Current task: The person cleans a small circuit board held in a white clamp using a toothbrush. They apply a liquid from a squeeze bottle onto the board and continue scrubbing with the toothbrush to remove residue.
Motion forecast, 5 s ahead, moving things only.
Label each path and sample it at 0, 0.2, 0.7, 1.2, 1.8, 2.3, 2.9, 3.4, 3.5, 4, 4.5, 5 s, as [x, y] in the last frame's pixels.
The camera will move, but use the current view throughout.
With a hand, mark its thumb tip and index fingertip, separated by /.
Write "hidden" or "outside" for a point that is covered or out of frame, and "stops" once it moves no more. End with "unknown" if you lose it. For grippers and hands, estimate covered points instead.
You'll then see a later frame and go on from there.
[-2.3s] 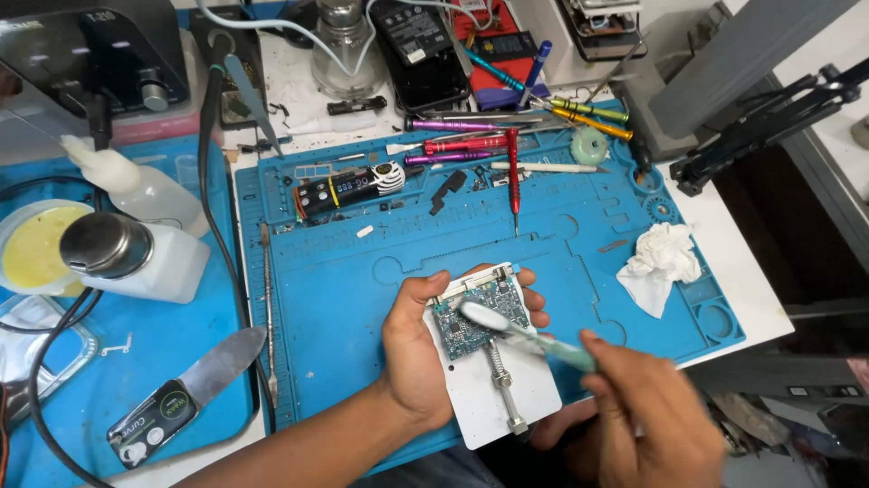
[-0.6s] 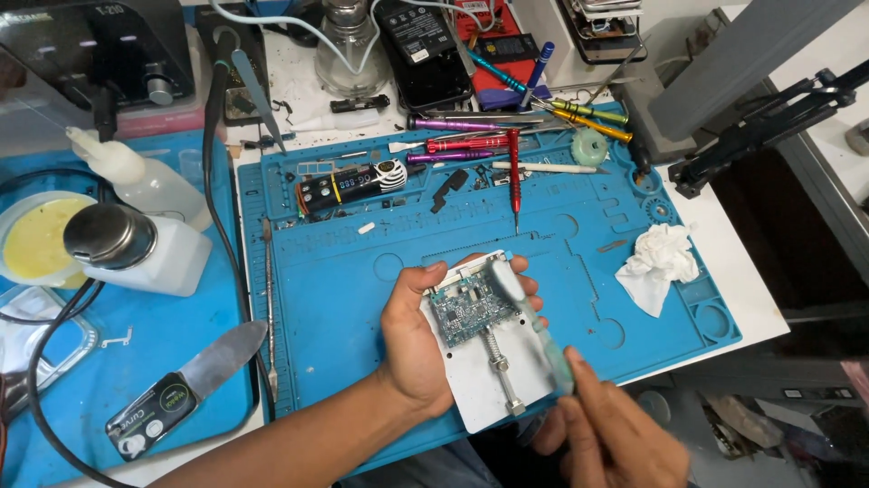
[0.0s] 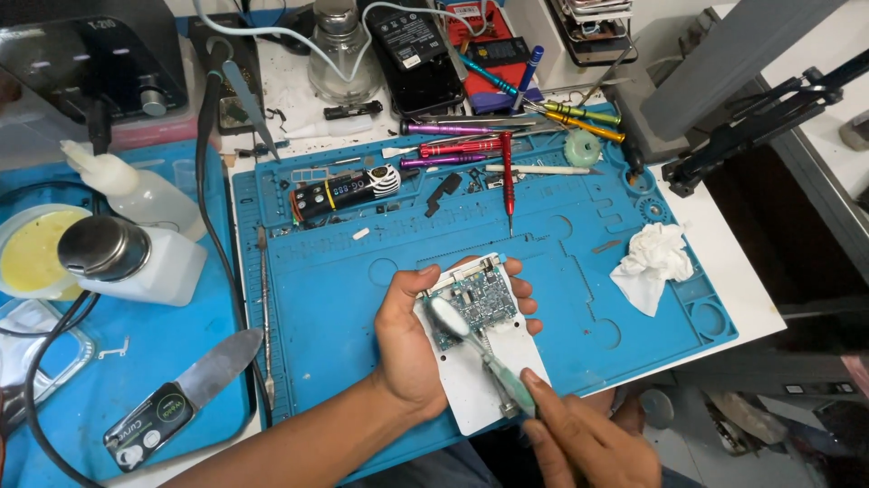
green and white toothbrush: [498, 370] [522, 362] [528, 355] [520, 374] [566, 361] [618, 349] [537, 361] [536, 362] [590, 322] [552, 328] stops
left hand: [436, 272]/[518, 268] [437, 273]/[517, 269] [438, 272]/[517, 268] [440, 280]/[522, 271] [433, 272]/[520, 270] [435, 272]/[521, 270] [432, 266]/[515, 265] [435, 267]/[519, 268] [435, 266]/[517, 266] [442, 265]/[505, 260] [438, 264]/[496, 264] [441, 265]/[498, 267]
right hand: [535, 417]/[529, 375] [542, 410]/[549, 368] [556, 400]/[555, 359] [550, 414]/[548, 368] [603, 421]/[593, 360] [636, 395]/[622, 355] [566, 395]/[562, 351] [568, 395]/[557, 360] [616, 362]/[609, 332] [575, 372]/[576, 336] stops

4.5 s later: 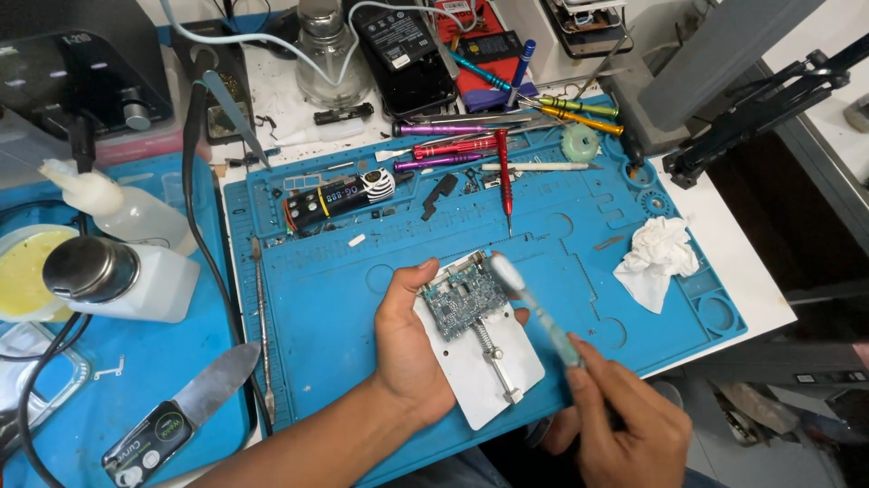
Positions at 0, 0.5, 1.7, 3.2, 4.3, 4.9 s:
green and white toothbrush: [551, 328] [550, 328] [514, 365] [517, 377] [541, 341] [540, 364]
right hand: [578, 367]/[575, 336] [576, 367]/[574, 337] [545, 395]/[539, 355] [549, 416]/[546, 374] [568, 380]/[564, 348] [571, 392]/[561, 361]

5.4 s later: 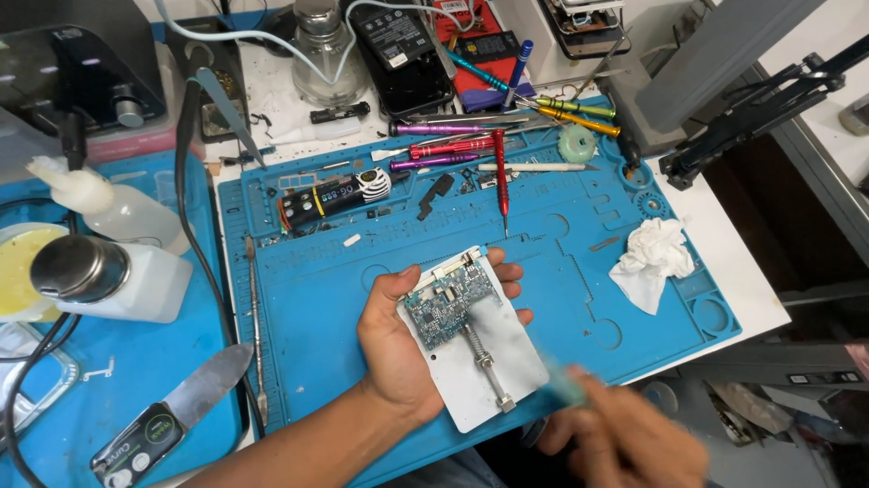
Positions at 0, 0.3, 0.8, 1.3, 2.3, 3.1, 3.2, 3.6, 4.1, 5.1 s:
white clamp with circuit board: [472, 340] [472, 344] [474, 344] [474, 343] [484, 355] [454, 346] [461, 343] [472, 348] stops
green and white toothbrush: [543, 363] [518, 374] [575, 334] [571, 280] hidden [529, 302] stops
clear squeeze bottle with needle tip: [117, 211] [117, 211] [117, 211] [117, 211] [117, 211] [521, 294] [584, 304] [624, 313] [622, 319] [619, 324]
left hand: [416, 274]/[501, 256] [421, 281]/[505, 262] [421, 277]/[511, 260] [424, 274]/[504, 260] [427, 268]/[441, 292] [405, 269]/[472, 263] [412, 263]/[488, 263] [414, 263]/[503, 258] [421, 268]/[507, 266] [419, 267]/[512, 266]
right hand: [589, 399]/[572, 362] [551, 406]/[544, 371] [598, 372]/[576, 332] [587, 311]/[596, 289] [163, 243]/[55, 142] [536, 340]/[506, 298] [590, 349]/[546, 289] [624, 349]/[603, 274] [621, 355]/[595, 278] [613, 345]/[585, 281]

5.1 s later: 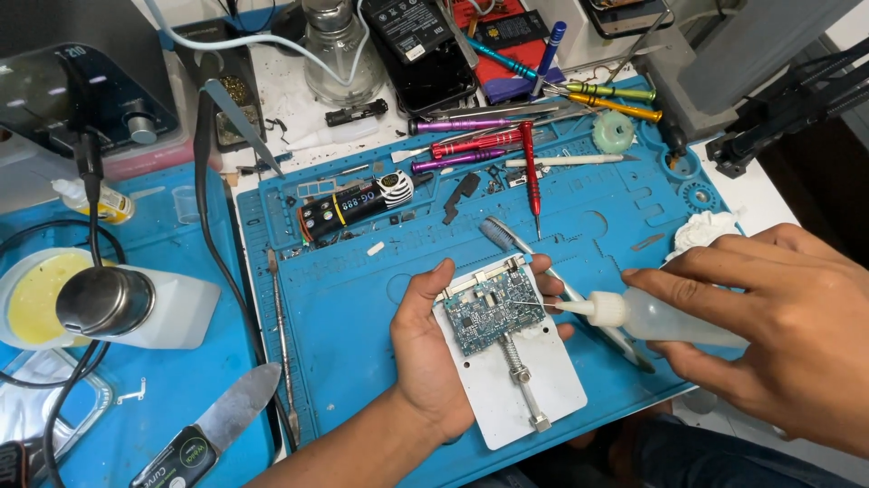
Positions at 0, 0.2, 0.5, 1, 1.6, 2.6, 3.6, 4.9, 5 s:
clear squeeze bottle with needle tip: [665, 319] [661, 317] [660, 320] [659, 324] [664, 325] [676, 322] [683, 317] [664, 300] [665, 299]
right hand: [659, 341]/[627, 273] [659, 350]/[625, 273] [658, 346]/[624, 275] [659, 354]/[620, 277] [662, 349]/[623, 280] [671, 344]/[637, 278] [676, 340]/[640, 271] [657, 323]/[630, 258] [660, 315]/[632, 259]

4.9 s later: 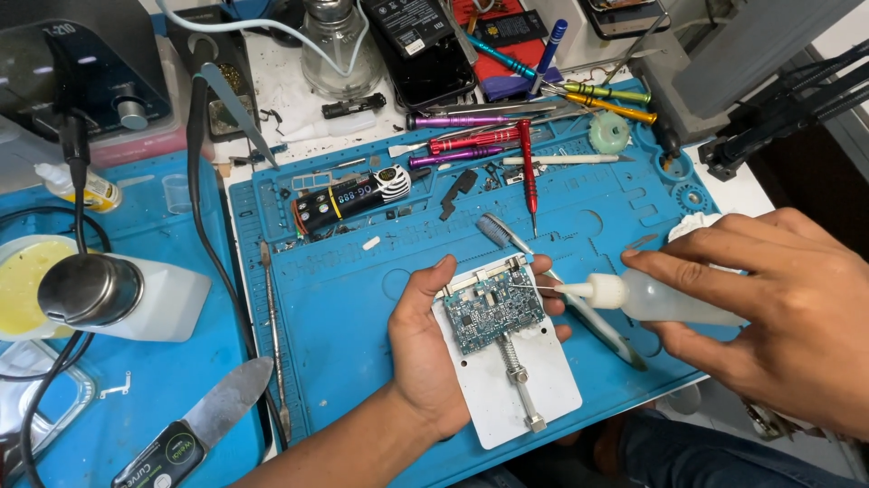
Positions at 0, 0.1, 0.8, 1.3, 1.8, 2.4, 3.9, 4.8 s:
clear squeeze bottle with needle tip: [659, 298] [659, 298] [647, 301] [645, 296] [643, 294] [626, 309] [635, 314] [623, 317]
right hand: [651, 321]/[626, 256] [654, 313]/[627, 257] [646, 328]/[616, 259] [642, 316]/[610, 253] [632, 314]/[607, 252] [623, 331]/[588, 264] [638, 337]/[597, 266] [624, 347]/[583, 270]

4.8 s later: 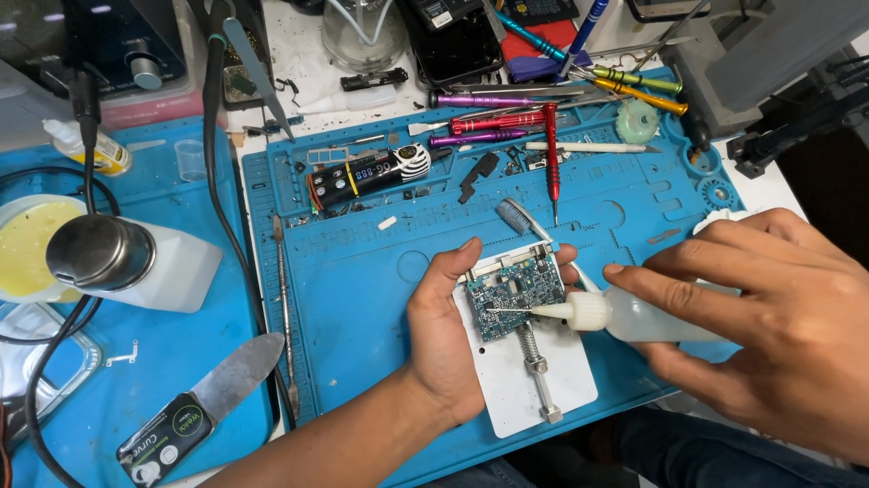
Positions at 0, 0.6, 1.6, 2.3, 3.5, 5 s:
clear squeeze bottle with needle tip: [646, 313] [679, 311] [671, 316] [657, 324] [648, 327] [714, 309]
right hand: [645, 343]/[608, 263] [675, 331]/[637, 268] [666, 340]/[627, 270] [659, 350]/[618, 274] [644, 351]/[606, 278] [697, 332]/[674, 266]

